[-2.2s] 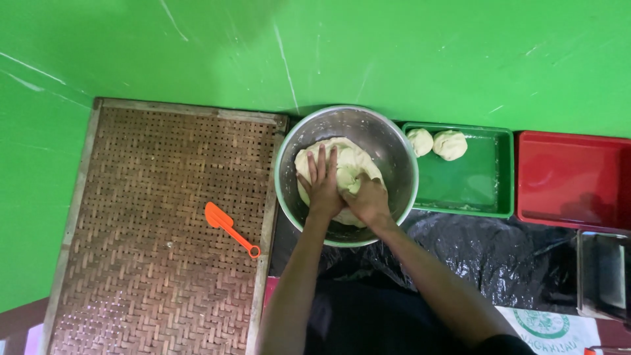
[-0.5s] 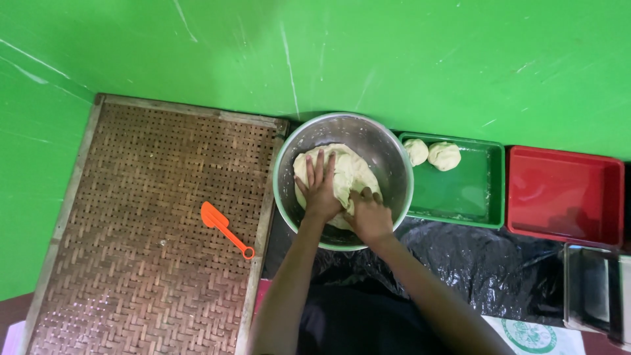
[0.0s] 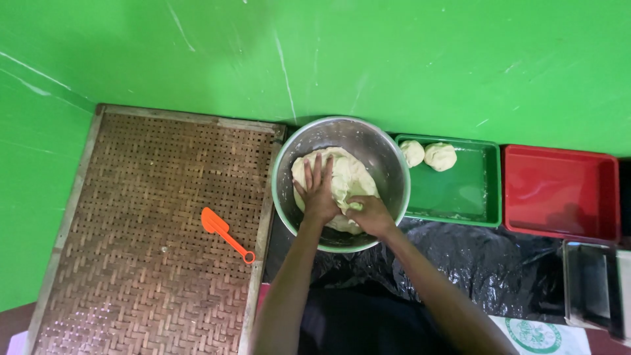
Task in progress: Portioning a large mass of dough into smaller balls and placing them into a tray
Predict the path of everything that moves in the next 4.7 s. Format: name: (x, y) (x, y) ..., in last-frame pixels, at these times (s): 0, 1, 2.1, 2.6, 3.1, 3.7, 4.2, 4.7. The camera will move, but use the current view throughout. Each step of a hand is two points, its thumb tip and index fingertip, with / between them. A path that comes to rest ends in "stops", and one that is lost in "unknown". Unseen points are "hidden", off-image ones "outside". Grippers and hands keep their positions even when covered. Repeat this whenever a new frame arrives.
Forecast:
hand-sized portion of pale dough: hidden (349, 192) (397, 194) (370, 210) (374, 224) (383, 216) (384, 208) (367, 207)
left hand: (345, 206)/(329, 158) (338, 201)/(328, 158) (359, 184)/(348, 169) (376, 178)/(354, 186) (371, 194)/(358, 196) (353, 191)/(366, 189) (376, 196)/(374, 195) (358, 194)/(351, 190)
right hand: (348, 215)/(347, 205) (338, 198)/(352, 194) (406, 189)/(406, 162) (368, 229)/(374, 188) (376, 250)/(370, 204) (399, 219)/(384, 199) (400, 194)/(390, 192) (383, 183)/(369, 182)

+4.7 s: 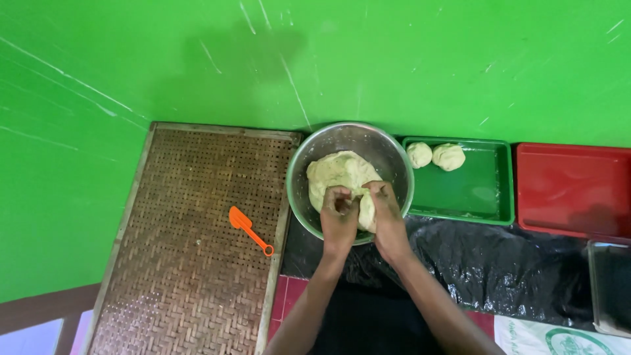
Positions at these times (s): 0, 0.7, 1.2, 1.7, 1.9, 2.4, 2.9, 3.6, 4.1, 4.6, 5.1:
hand-sized portion of pale dough: (365, 209) (360, 210) (355, 199) (359, 200) (371, 200) (387, 212) (396, 209) (395, 213) (392, 217) (380, 211) (395, 214)
left hand: (356, 198)/(350, 194) (368, 202)/(357, 185) (362, 188)/(365, 186) (332, 169)/(354, 189) (353, 183)/(363, 182) (378, 196)/(380, 191) (388, 208)/(394, 196) (383, 195)/(388, 197) (377, 199)/(398, 203) (380, 194)/(373, 186) (367, 198)/(388, 182)
right hand: (378, 187)/(367, 187) (374, 169)/(363, 192) (388, 171)/(365, 169) (402, 194)/(375, 173) (408, 197)/(373, 170) (402, 179)/(386, 195) (407, 184)/(397, 202) (417, 177)/(397, 198) (444, 178)/(410, 166) (394, 231)/(372, 190) (391, 193)/(389, 211)

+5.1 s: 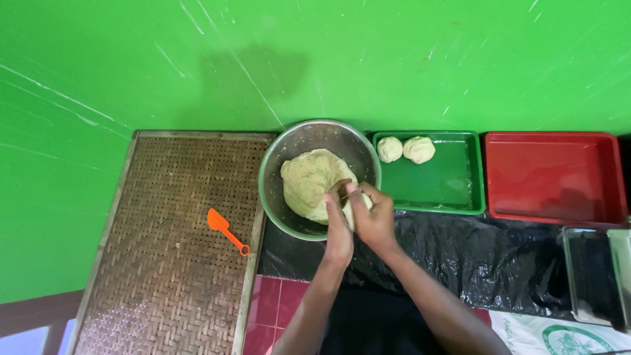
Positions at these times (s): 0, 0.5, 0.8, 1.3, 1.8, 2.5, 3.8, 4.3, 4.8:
hand-sized portion of pale dough: (355, 209) (341, 224) (342, 222) (339, 208) (333, 206) (350, 211) (348, 217) (339, 207) (353, 207)
left hand: (326, 194)/(350, 178) (319, 174)/(356, 168) (329, 184)/(356, 174) (353, 195)/(352, 194) (329, 187)/(333, 186) (344, 218)/(345, 179) (326, 190)/(339, 194) (320, 174)/(318, 189) (353, 197)/(350, 189)
right hand: (349, 188)/(348, 207) (344, 202)/(333, 198) (348, 198)/(342, 160) (352, 177)/(350, 159) (356, 181)/(343, 184) (358, 174)/(343, 191) (402, 163)/(362, 152) (353, 205)/(338, 185) (365, 183)/(358, 196)

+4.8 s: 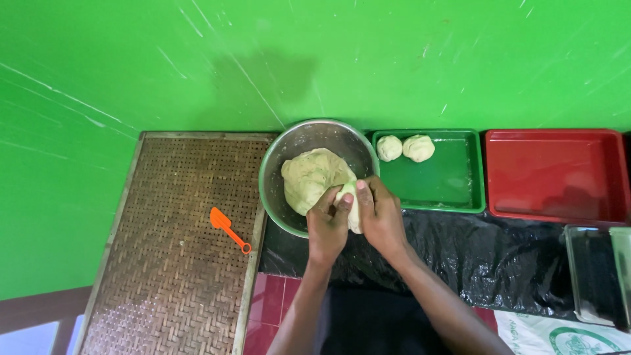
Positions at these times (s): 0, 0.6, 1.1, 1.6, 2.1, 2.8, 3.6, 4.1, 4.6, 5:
hand-sized portion of pale dough: (350, 205) (342, 224) (318, 221) (273, 190) (289, 186) (295, 187) (294, 186) (295, 186) (304, 182) (302, 182)
left hand: (351, 195)/(348, 187) (332, 214)/(352, 203) (325, 218)/(319, 213) (281, 181)/(278, 178) (300, 184)/(294, 183) (302, 179)/(297, 180) (299, 178)/(297, 179) (303, 176)/(301, 180) (309, 173)/(311, 176) (311, 173)/(303, 173)
right hand: (362, 181)/(356, 194) (354, 204)/(352, 209) (353, 198)/(353, 196) (307, 217)/(302, 183) (309, 218)/(316, 185) (322, 216)/(321, 180) (331, 203)/(335, 193) (313, 217)/(304, 186) (335, 210)/(330, 185) (332, 214)/(340, 203)

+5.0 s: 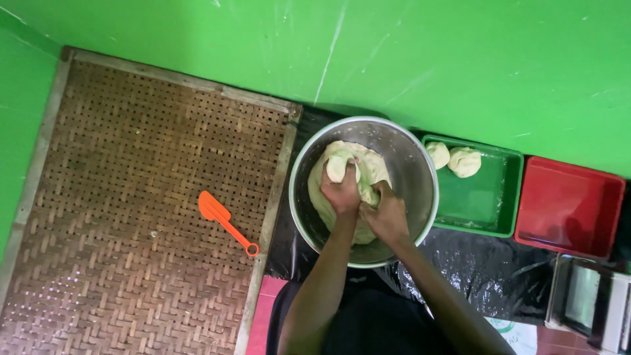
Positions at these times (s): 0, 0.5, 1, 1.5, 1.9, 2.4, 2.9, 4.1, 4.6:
hand-sized portion of pale dough: (341, 167) (344, 165) (343, 166) (354, 168) (358, 169) (355, 170) (348, 174) (399, 196) (424, 191)
small scrap of pale dough: (371, 195) (381, 209) (444, 198) (380, 175) (371, 172) hidden hidden hidden hidden
left hand: (354, 159)/(344, 156) (357, 159)/(344, 154) (358, 160)/(345, 153) (348, 147)/(332, 157) (343, 158)/(349, 159) (373, 175)/(348, 158) (342, 171)/(343, 168) (394, 199)/(391, 206) (398, 212)/(395, 206)
right hand: (363, 205)/(372, 193) (373, 217)/(378, 211) (430, 202)/(444, 190) (371, 186)/(383, 158) (367, 188)/(382, 163) (364, 196)/(369, 187) (372, 203)/(395, 154) (385, 215)/(396, 158) (415, 173)/(418, 168)

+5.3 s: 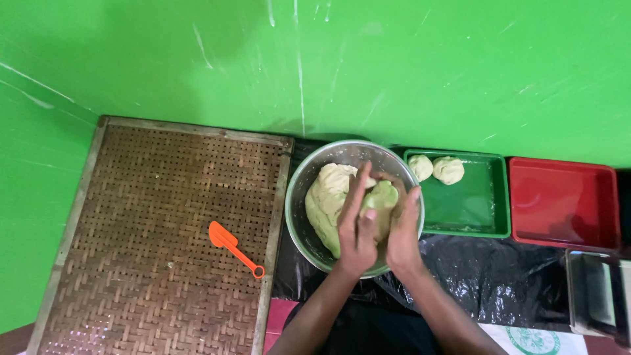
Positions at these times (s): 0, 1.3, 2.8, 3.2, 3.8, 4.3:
hand-sized portion of pale dough: (380, 205) (366, 216) (376, 218) (383, 229) (368, 217) (385, 223)
left hand: (370, 211)/(369, 170) (353, 201)/(347, 178) (371, 221)/(392, 201) (375, 219)/(395, 221) (342, 198)/(343, 173) (369, 213)/(381, 190)
right hand: (401, 190)/(382, 187) (368, 219)/(356, 187) (390, 204)/(384, 175) (420, 202)/(384, 171) (374, 242)/(375, 184) (378, 211)/(368, 207)

